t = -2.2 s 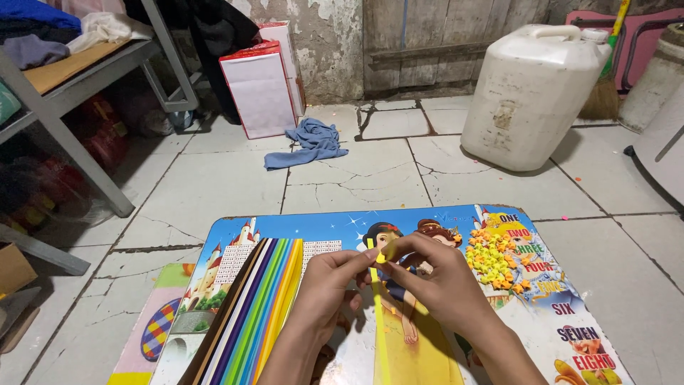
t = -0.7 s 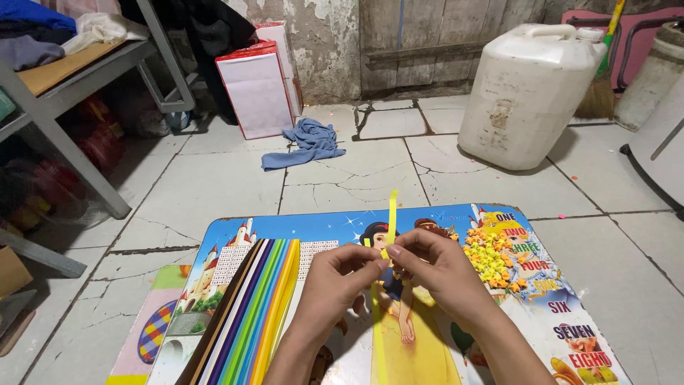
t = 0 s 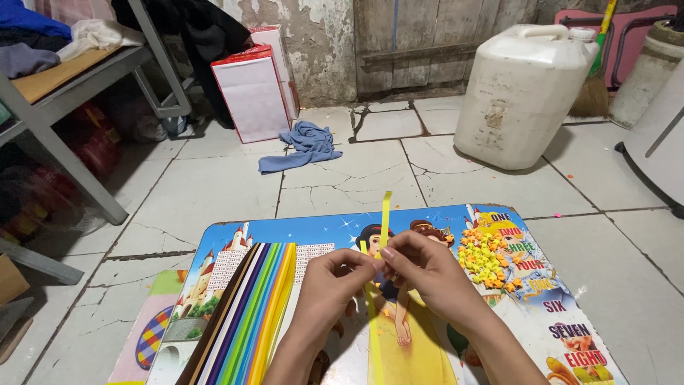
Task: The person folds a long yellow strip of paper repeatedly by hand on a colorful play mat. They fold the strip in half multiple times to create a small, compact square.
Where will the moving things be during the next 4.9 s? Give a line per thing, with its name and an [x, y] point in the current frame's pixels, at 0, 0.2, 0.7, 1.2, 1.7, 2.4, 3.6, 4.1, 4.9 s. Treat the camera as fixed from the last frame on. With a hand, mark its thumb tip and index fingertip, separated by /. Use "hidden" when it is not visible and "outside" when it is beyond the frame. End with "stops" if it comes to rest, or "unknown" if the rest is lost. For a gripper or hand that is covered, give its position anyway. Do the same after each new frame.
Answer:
yellow paper strip: [382, 248] [380, 250] [369, 256] [378, 250] [380, 253] [376, 254] [382, 255] [381, 253] [370, 256]
left hand: [382, 261]/[379, 271] [369, 251]/[371, 275] [366, 253]/[370, 268] [378, 266]/[377, 264] [380, 267]/[381, 266] [371, 253]/[377, 268] [377, 259]/[381, 266] [383, 265]/[382, 268] [367, 251]/[375, 265]
right hand: [382, 252]/[378, 262] [381, 253]/[378, 259] [371, 266]/[374, 264] [381, 257]/[381, 252] [379, 258]/[379, 261] [373, 261]/[372, 267] [385, 256]/[383, 262] [382, 255]/[380, 266] [373, 263]/[375, 261]

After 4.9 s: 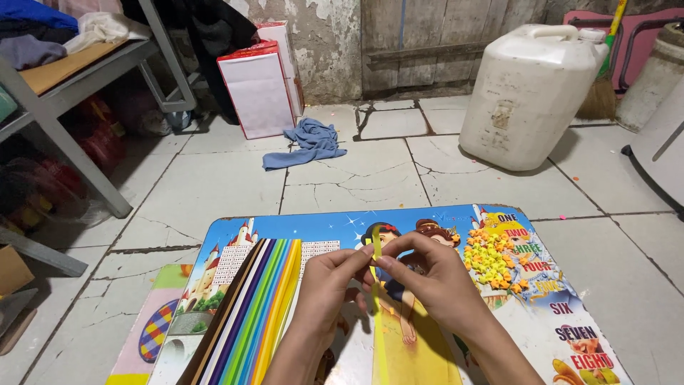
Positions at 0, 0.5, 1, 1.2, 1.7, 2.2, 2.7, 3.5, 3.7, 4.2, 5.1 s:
left hand: [374, 248]/[381, 262] [389, 258]/[387, 260] [389, 262]/[387, 263] [392, 266]/[391, 269] [376, 251]/[387, 276] [378, 252]/[382, 266] [383, 256]/[385, 265] [387, 255]/[389, 265] [392, 264]/[390, 265] [390, 261]/[389, 265] [375, 247]/[384, 268]
right hand: [381, 261]/[382, 258] [387, 257]/[386, 247] [390, 256]/[383, 251] [390, 256]/[391, 265] [385, 257]/[384, 265] [382, 263]/[383, 260] [393, 251]/[390, 252] [392, 249]/[388, 255] [390, 251]/[386, 259] [388, 252]/[383, 261] [385, 254]/[379, 256]

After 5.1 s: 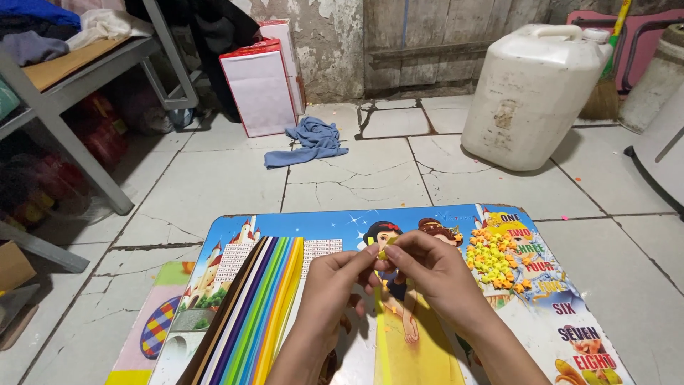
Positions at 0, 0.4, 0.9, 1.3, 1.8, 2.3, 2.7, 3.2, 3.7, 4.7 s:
left hand: [379, 245]/[387, 267] [380, 246]/[385, 263] [391, 260]/[389, 261] [378, 251]/[388, 261] [382, 254]/[385, 260] [381, 250]/[388, 247] [385, 252]/[389, 259] [384, 255]/[390, 260] [383, 256]/[389, 263] [389, 259]/[391, 259]

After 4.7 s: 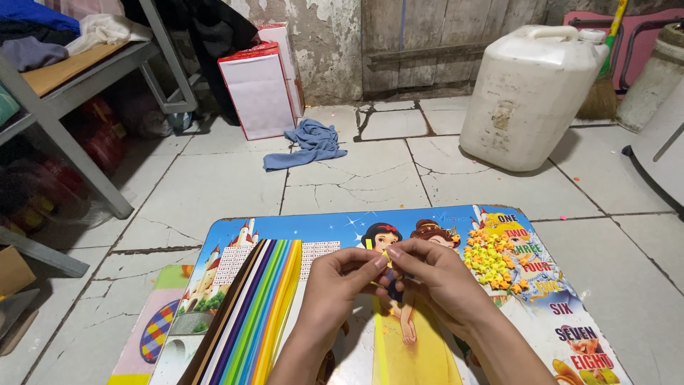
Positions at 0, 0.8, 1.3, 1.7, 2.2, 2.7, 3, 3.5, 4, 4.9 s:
yellow paper strip: [386, 255] [377, 245] [380, 247] [380, 249] [383, 252] [380, 253] [381, 251] [372, 249] stops
left hand: [386, 261]/[388, 261] [376, 252]/[378, 242] [379, 252]/[379, 243] [378, 253]/[383, 250] [379, 247]/[385, 256] [377, 246]/[379, 256] [377, 248]/[381, 244] [366, 242]/[372, 241] stops

